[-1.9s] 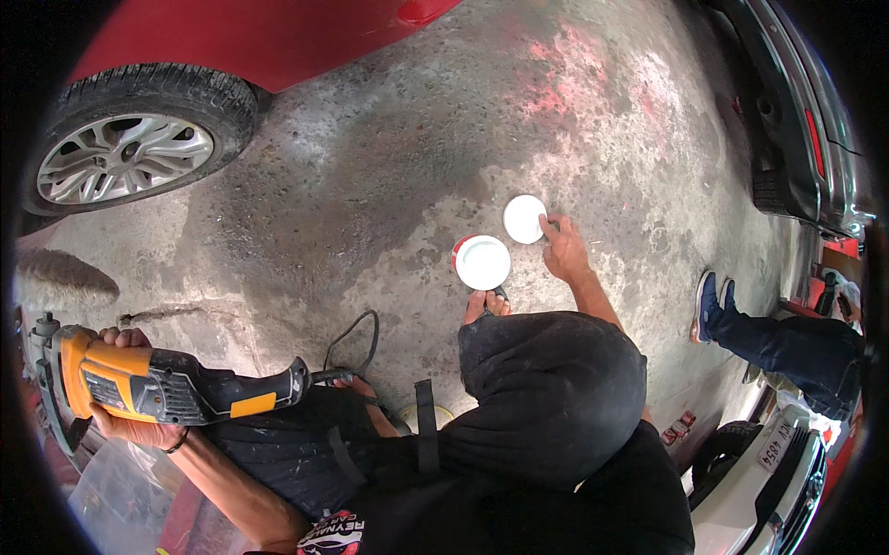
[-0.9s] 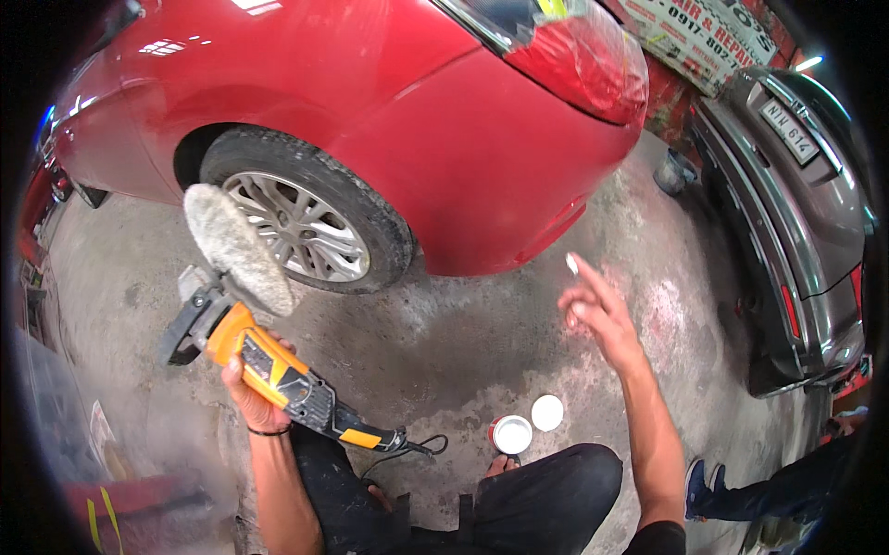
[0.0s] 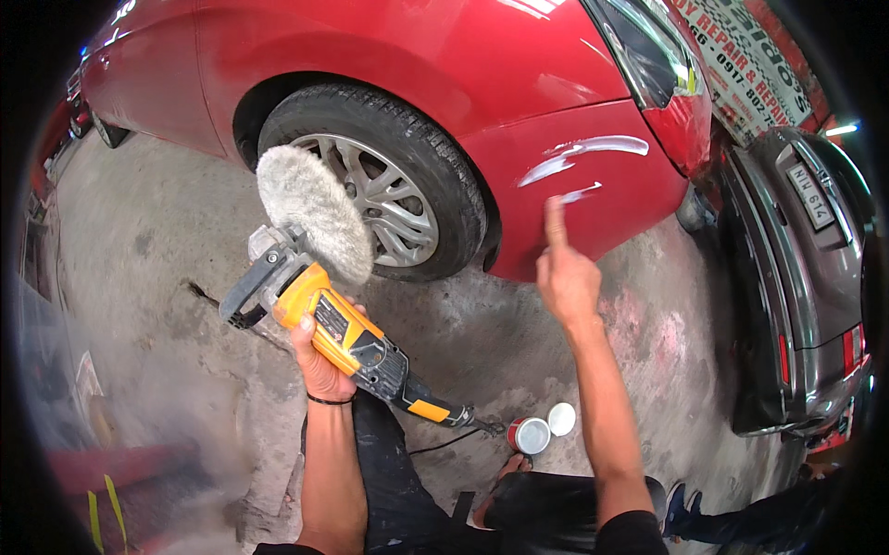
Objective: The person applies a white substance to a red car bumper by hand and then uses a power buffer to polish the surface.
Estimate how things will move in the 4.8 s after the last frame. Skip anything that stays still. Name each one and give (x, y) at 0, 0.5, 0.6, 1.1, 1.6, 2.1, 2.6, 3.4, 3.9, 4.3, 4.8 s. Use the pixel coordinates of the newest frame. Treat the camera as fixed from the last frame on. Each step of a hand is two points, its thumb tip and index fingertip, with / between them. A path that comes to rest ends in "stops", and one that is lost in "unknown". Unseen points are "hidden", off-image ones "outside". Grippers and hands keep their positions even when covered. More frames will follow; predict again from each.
orange and black power buffer with wool pad: (340, 333) (327, 326) (309, 325) (293, 332) (306, 329) (329, 321) (339, 328) (331, 309) (324, 324) (271, 347) (275, 357)
left hand: (300, 316)/(333, 292) (287, 311)/(326, 285) (266, 307)/(309, 278) (254, 306)/(291, 277) (271, 307)/(307, 276) (295, 300)/(337, 280) (301, 307)/(340, 284) (318, 279)/(348, 264) (287, 307)/(328, 271) (240, 340)/(266, 288) (249, 360)/(269, 291)
right hand: (556, 249)/(570, 197) (567, 305)/(573, 279) (591, 344)/(593, 331) (550, 441)/(548, 439) (549, 418)/(553, 417) (561, 410)/(556, 407) (647, 242)/(662, 214) (627, 372)/(629, 345) (624, 426)/(632, 408) (566, 433)/(564, 399) (554, 410)/(574, 386)

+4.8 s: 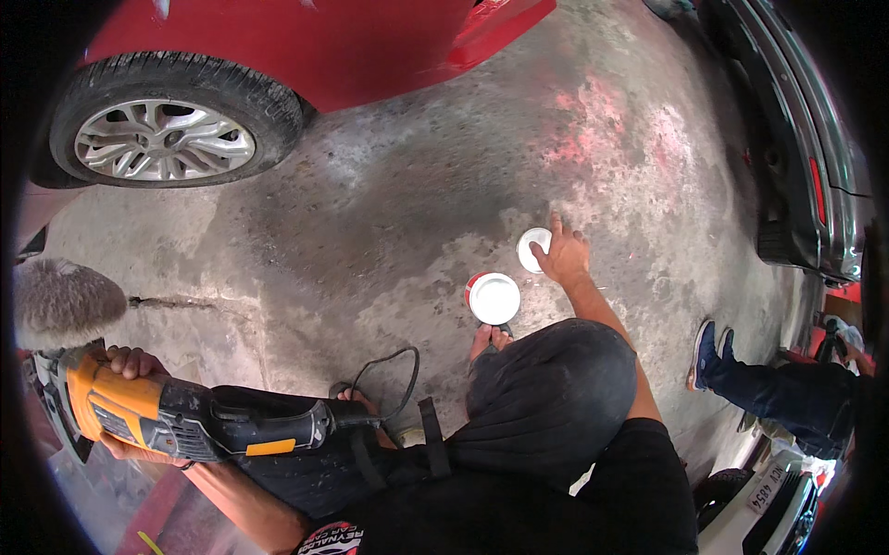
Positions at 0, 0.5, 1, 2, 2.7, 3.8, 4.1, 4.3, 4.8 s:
orange and black power buffer with wool pad: (136, 412) (139, 408) (137, 403) (153, 379) (152, 375) (141, 390) (139, 391) (142, 383) (147, 381)
left hand: (115, 446)/(98, 353) (112, 440)/(102, 347) (114, 434)/(107, 341) (117, 403)/(124, 326) (120, 397)/(124, 330) (112, 422)/(105, 334) (112, 423)/(110, 331) (109, 417)/(113, 321) (112, 411)/(116, 319)
right hand: (533, 248)/(552, 210) (519, 268)/(545, 234) (528, 265)/(533, 238) (343, 128)/(421, 70) (364, 42)/(450, 23) (537, 149)/(533, 122) (555, 267)/(557, 242) (548, 277)/(548, 243) (542, 267)/(541, 260)

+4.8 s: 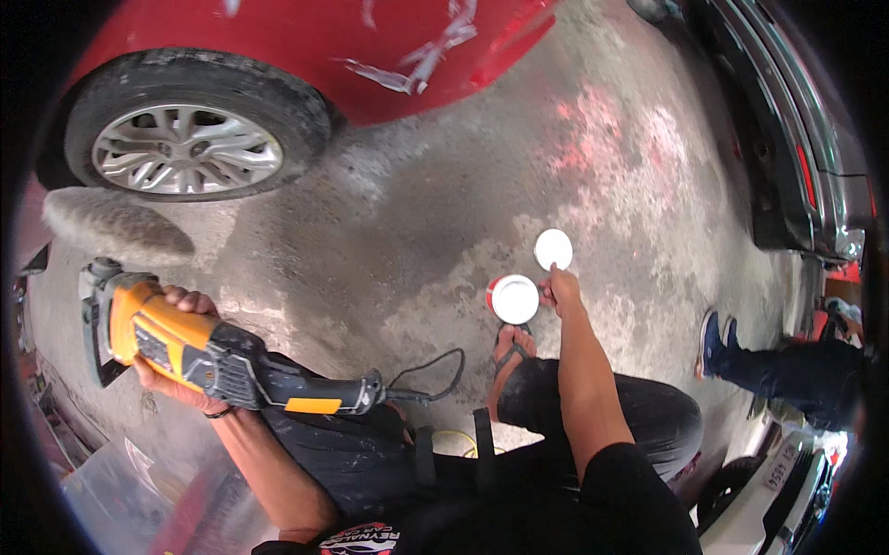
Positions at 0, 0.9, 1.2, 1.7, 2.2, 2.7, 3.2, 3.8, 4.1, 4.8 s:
orange and black power buffer with wool pad: (178, 344) (178, 343) (175, 347) (177, 348) (171, 343) (170, 355) (178, 347) (183, 341) (171, 370) (192, 535)
left hand: (137, 367)/(153, 285) (140, 364)/(157, 288) (142, 371)/(151, 299) (140, 373)/(150, 299) (134, 380)/(150, 291) (134, 381)/(149, 299) (139, 373)/(156, 300) (145, 364)/(160, 294) (140, 400)/(143, 326) outside/(144, 494)
right hand: (550, 268)/(549, 262) (406, 104)/(432, 96) (357, 50)/outside outside (570, 263)/(553, 244) (514, 325)/(501, 296) (487, 199)/(471, 133) (383, 66)/outside (401, 84)/(373, 26) (499, 40)/outside

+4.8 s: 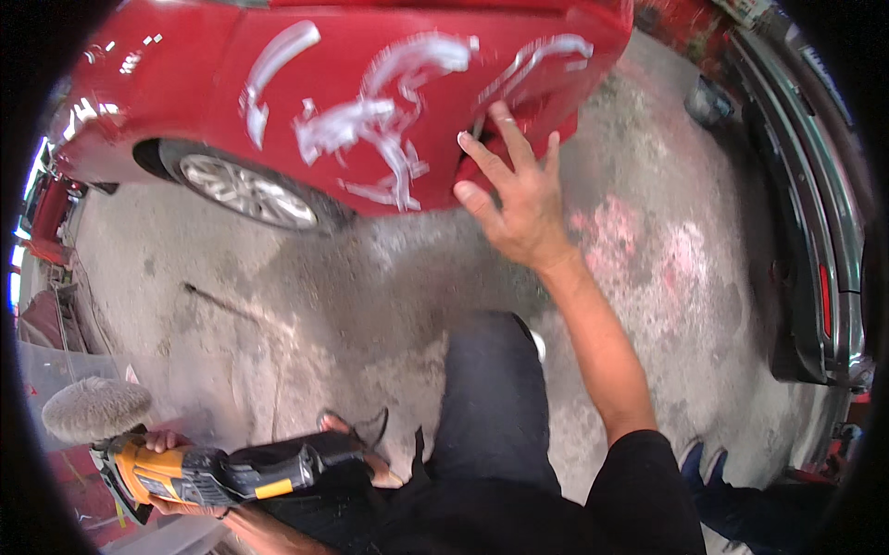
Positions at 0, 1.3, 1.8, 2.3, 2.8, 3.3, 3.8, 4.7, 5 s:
orange and black power buffer with wool pad: (164, 475) (162, 492) (177, 486) (207, 388) (240, 341) (271, 335) (265, 326) (256, 316) (295, 287)
red can of white polishing compound: hidden (475, 378) (529, 366) (546, 361) stops
left hand: (154, 501)/(140, 437) (156, 521)/(134, 460) (158, 515)/(141, 444) (188, 404)/(202, 345) (223, 363)/(265, 316) (254, 364)/(299, 329) (265, 347)/(262, 320) (262, 343)/(259, 317) (297, 334)/(295, 296)
right hand: (470, 184)/(490, 128) (493, 380)/(498, 361) (548, 366)/(552, 339) (447, 225)/(501, 149) (227, 200)/(276, 119) (353, 255)/(354, 229) (303, 299)/(311, 291) (268, 369)/(302, 333) (271, 347)/(316, 315)

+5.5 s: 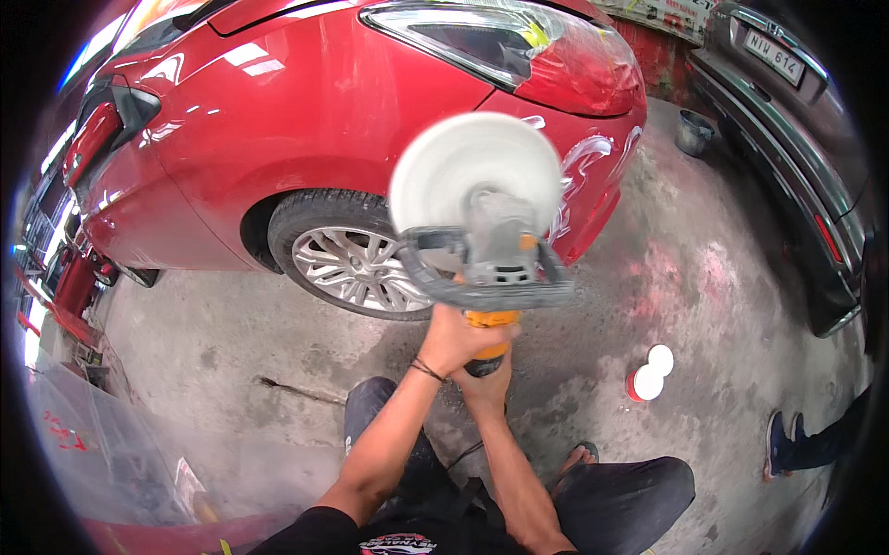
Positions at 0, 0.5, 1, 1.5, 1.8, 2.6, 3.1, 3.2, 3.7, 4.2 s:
orange and black power buffer with wool pad: (492, 298) (473, 301) (453, 309) (402, 323) (434, 297) (490, 265) (613, 272) (612, 273) (519, 260) (588, 272)
left hand: (510, 329)/(498, 291) (495, 334)/(484, 298) (477, 338)/(461, 303) (430, 343)/(425, 315) (464, 326)/(455, 293) (534, 300)/(520, 265) (634, 312)/(600, 273) (633, 312)/(598, 273) (565, 291)/(543, 255) (611, 306)/(576, 264)
right hand: (446, 361)/(489, 327) (437, 359)/(482, 329) (418, 369)/(459, 335) (409, 380)/(448, 345) (427, 362)/(474, 326) (486, 361)/(534, 316) (563, 362)/(591, 345) (562, 363)/(592, 345) (514, 360)/(560, 314) (538, 359)/(574, 334)

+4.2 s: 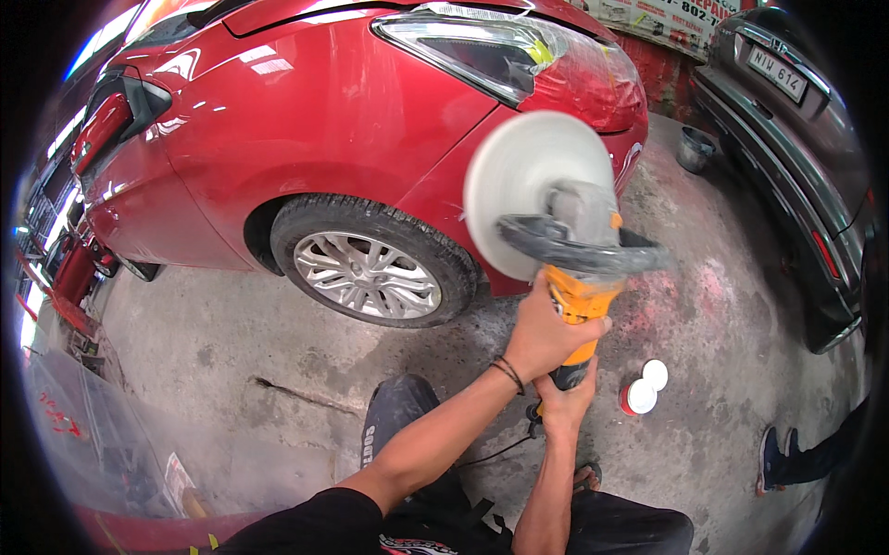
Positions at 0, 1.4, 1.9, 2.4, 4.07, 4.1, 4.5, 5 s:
orange and black power buffer with wool pad: (581, 284) (510, 306) (613, 287) (562, 259) (557, 296) (565, 295) (535, 283) (425, 268)
left hand: (602, 318)/(569, 277) (544, 335)/(535, 308) (643, 319)/(613, 281) (610, 301)/(575, 264) (572, 331)/(552, 287) (574, 332)/(552, 286) (545, 321)/(516, 265) (459, 302)/(450, 265)
right hand: (529, 368)/(565, 345) (510, 390)/(556, 344) (578, 377)/(609, 353) (550, 382)/(587, 340) (506, 363)/(545, 340) (506, 361)/(542, 341) (471, 354)/(511, 332) (425, 360)/(476, 318)

